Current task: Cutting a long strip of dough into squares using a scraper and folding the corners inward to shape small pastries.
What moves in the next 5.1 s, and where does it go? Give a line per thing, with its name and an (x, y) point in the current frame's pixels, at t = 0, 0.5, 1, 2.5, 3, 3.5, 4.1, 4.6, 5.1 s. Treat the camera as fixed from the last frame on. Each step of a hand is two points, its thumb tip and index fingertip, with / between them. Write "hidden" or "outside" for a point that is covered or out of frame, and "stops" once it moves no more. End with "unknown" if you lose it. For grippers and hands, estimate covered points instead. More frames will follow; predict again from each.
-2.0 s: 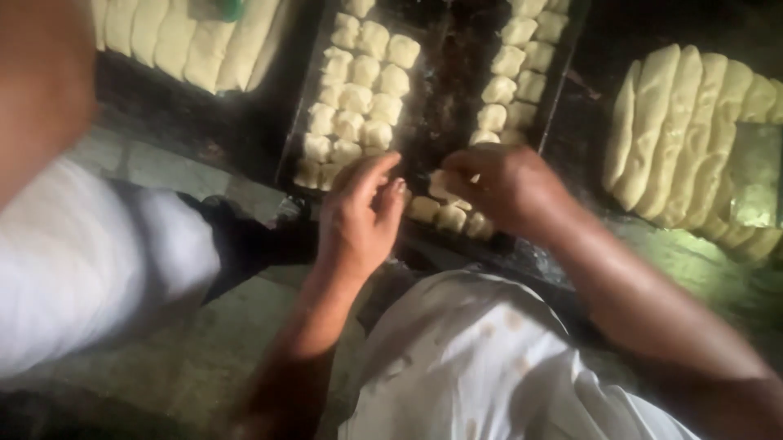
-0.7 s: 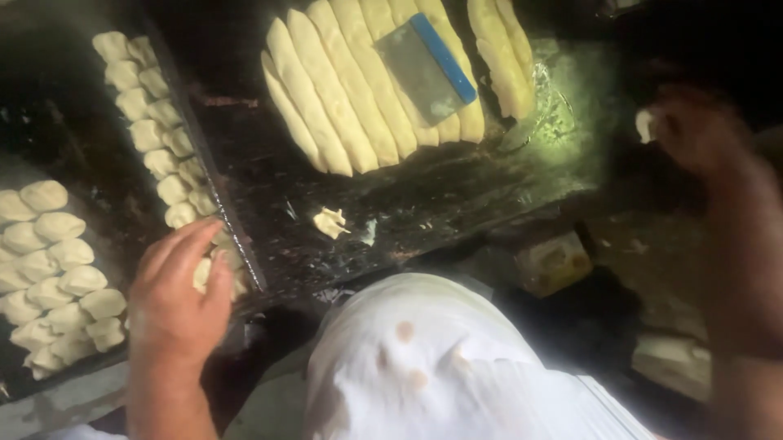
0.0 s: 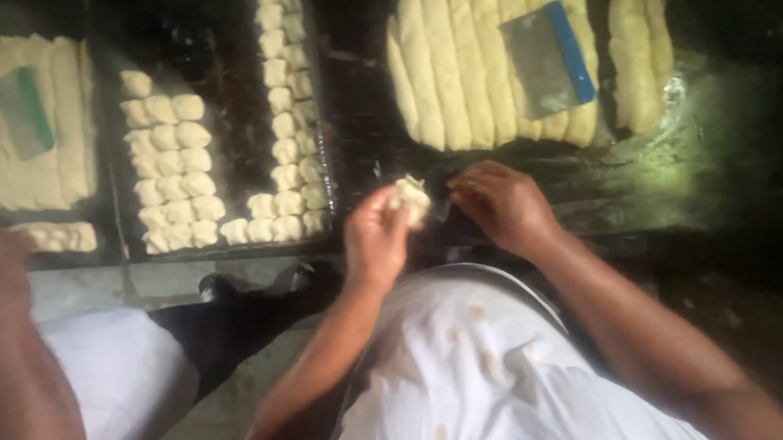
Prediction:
small dough square: (411, 200) (344, 196) (430, 207) (382, 233) (389, 223) (397, 231) (392, 231) (279, 214) (242, 238)
ragged dough scrap: hidden hidden hidden (399, 197) (411, 180) stops
left hand: (418, 209)/(419, 192) (351, 204)/(326, 164) (442, 223)/(441, 213) (377, 241)/(363, 247) (389, 228)/(401, 209) (388, 227)/(387, 202) (252, 254)/(221, 225) (174, 288)/(156, 273) (213, 268)/(206, 265)
right hand: (457, 199)/(452, 188) (449, 211)/(438, 202) (439, 206)/(436, 182) (416, 228)/(404, 181) (414, 232)/(410, 223) (397, 224)/(390, 214) (394, 217)/(400, 200) (284, 210)/(295, 197) (256, 234)/(243, 224)

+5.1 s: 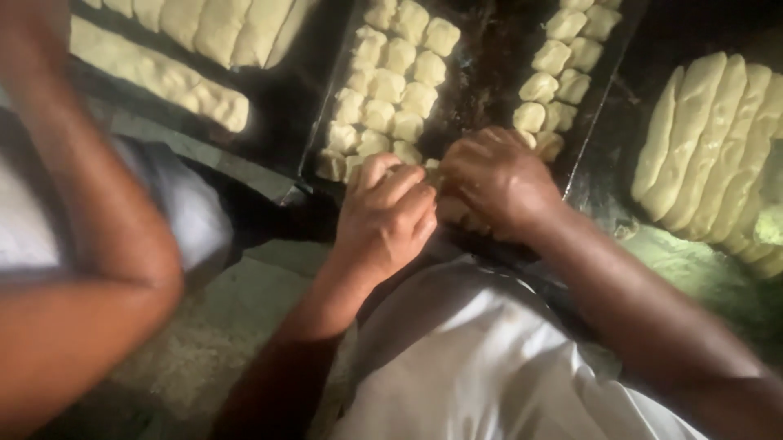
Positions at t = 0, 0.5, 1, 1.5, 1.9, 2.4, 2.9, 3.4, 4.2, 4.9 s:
blue-handled dough scraper: (771, 196) (771, 196) outside outside stops
small dough square: (434, 174) (435, 140) stops
left hand: (426, 195)/(426, 189) (441, 206)/(429, 185) (538, 202)/(543, 177) (587, 233)/(589, 211) (734, 276)/(775, 235) outside/(778, 336) outside/(770, 337) (772, 324)/(741, 315) (739, 300)/(714, 288) (724, 288)/(712, 267)
right hand: (452, 178)/(442, 160) (658, 164)/(647, 160) (746, 159)/outside outside outside outside outside outside (775, 336)/outside (735, 317)/(737, 293)

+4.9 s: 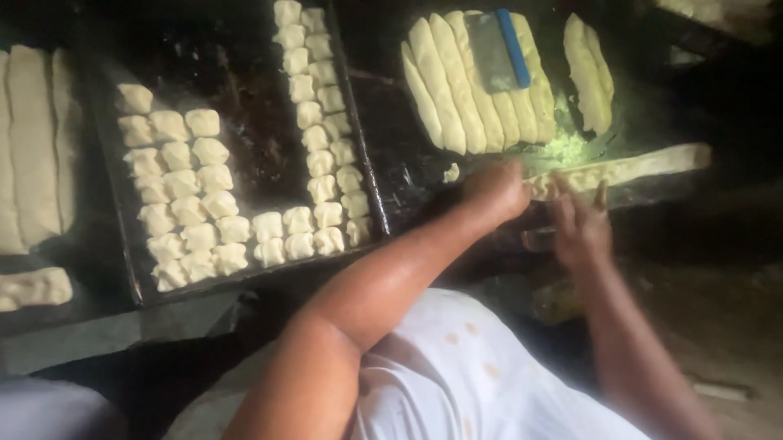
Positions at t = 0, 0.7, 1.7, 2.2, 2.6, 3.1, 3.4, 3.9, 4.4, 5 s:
blue-handled dough scraper: (497, 50) (497, 50) (451, 46) (468, 188) (485, 196) (582, 189) (610, 178) (754, 143) (748, 146) (430, 86)
long dough strip: (606, 171) (593, 172) (536, 185) (551, 185) (629, 185) stops
left hand: (531, 188)/(517, 176) (469, 189)/(469, 181) (407, 224)/(401, 208) (408, 207)/(403, 188) (412, 203)/(406, 182) (416, 198)/(412, 183) (420, 195)/(416, 182) (421, 190)/(413, 179) (417, 186)/(408, 178) (431, 193)/(423, 174)
right hand: (547, 207)/(540, 187) (488, 226)/(487, 197) (466, 51)/(487, 26) (477, 179)/(491, 141) (488, 191)/(501, 159) (580, 176)/(594, 151) (626, 173)/(636, 164) (764, 140)/(779, 131) (742, 138)/(753, 123) (539, 78)/(549, 31)

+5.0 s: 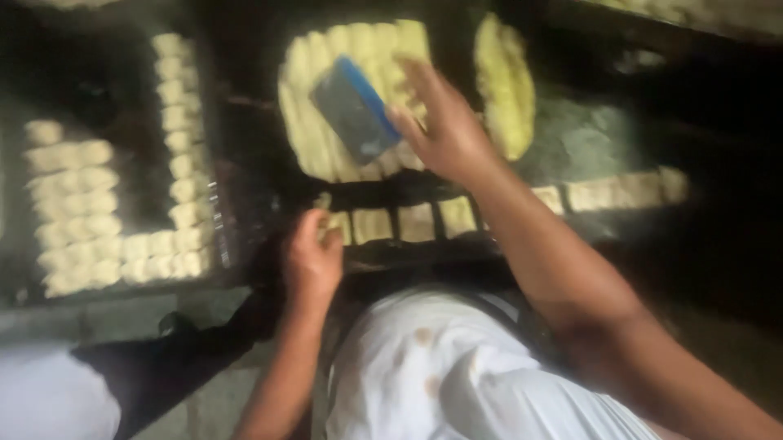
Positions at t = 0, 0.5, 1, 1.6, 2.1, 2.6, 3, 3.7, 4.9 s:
small dough square: (336, 227) (332, 231) (225, 260) (260, 249) (305, 241) (306, 250) (232, 207) (291, 214) (338, 243)
small dough end piece: (672, 186) (672, 186) (672, 186) (672, 186) (663, 178) (421, 175) (244, 250) (262, 257) (194, 270)
ragged dough scrap: (322, 200) (322, 200) (411, 199) (518, 197) hidden hidden hidden hidden hidden
left hand: (338, 229)/(325, 212) (284, 265)/(282, 247) (188, 285)/(183, 256) (249, 262)/(252, 239) (299, 253)/(299, 227) (285, 260)/(289, 241) (207, 233)/(196, 211) (269, 224)/(274, 211) (320, 270)/(311, 273)
right hand: (395, 115)/(406, 62) (308, 261)/(309, 243) (300, 259)/(289, 251) (499, 209)/(495, 195) (664, 201)/(688, 189) (454, 172)/(450, 160) (271, 265)/(267, 252) (299, 267)/(295, 250) (333, 242)/(326, 226)

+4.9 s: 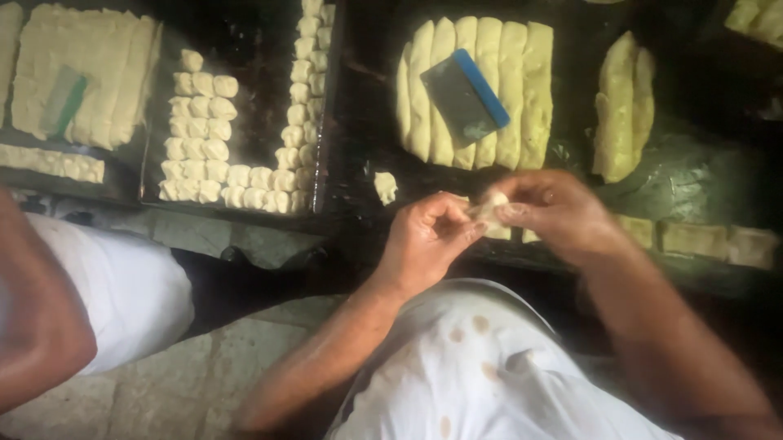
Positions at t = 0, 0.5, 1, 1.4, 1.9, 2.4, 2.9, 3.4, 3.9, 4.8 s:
small dough square: (488, 208) (439, 207) (363, 212) (274, 168) (271, 167) (267, 167) stops
small dough square: (497, 230) (497, 230) (497, 230) (497, 230) (497, 230) (497, 230) (412, 195) (412, 191) (439, 186) (445, 200)
small dough end piece: (385, 187) (385, 187) (385, 187) (385, 187) (385, 187) (385, 187) (393, 211) (401, 234) hidden hidden
left hand: (484, 226)/(472, 226) (445, 212)/(460, 201) (382, 216)/(387, 198) (264, 205)/(236, 173) (298, 169)/(301, 161) (298, 153)/(302, 156) (415, 209)/(418, 200) (406, 195)/(399, 177) (432, 190)/(446, 178) (420, 211)/(410, 214)
right hand: (502, 202)/(492, 186) (460, 237)/(460, 217) (387, 205)/(378, 190) (302, 161)/(306, 153) (362, 130)/(363, 127) (534, 174)/(536, 165) (437, 202)/(438, 188) (424, 236)/(418, 226) (456, 202)/(453, 173) (461, 200)/(461, 187)

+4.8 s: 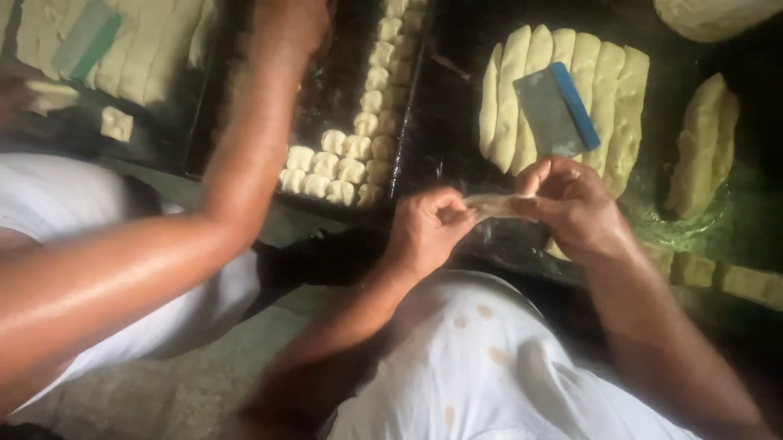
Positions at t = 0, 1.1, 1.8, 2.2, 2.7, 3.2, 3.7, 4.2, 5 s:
small dough square: (495, 205) (474, 215) (454, 208) (465, 213) (321, 138) (334, 142) (310, 153) (307, 142) (307, 142)
small dough square: (558, 248) hidden hidden hidden hidden hidden hidden hidden (525, 207)
left hand: (481, 213)/(469, 214) (471, 218)/(483, 206) (439, 203)/(420, 159) (348, 212)/(343, 190) (300, 211)/(294, 193) (308, 194)/(296, 177) (300, 197)/(288, 179) (352, 222)/(347, 213) (495, 239)/(488, 226)
right hand: (521, 208)/(523, 194) (484, 243)/(491, 222) (471, 208)/(470, 198) (463, 215)/(464, 196) (345, 120)/(343, 112) (338, 146)/(345, 132) (312, 143)/(320, 134) (420, 116)/(426, 122) (523, 241)/(529, 221)

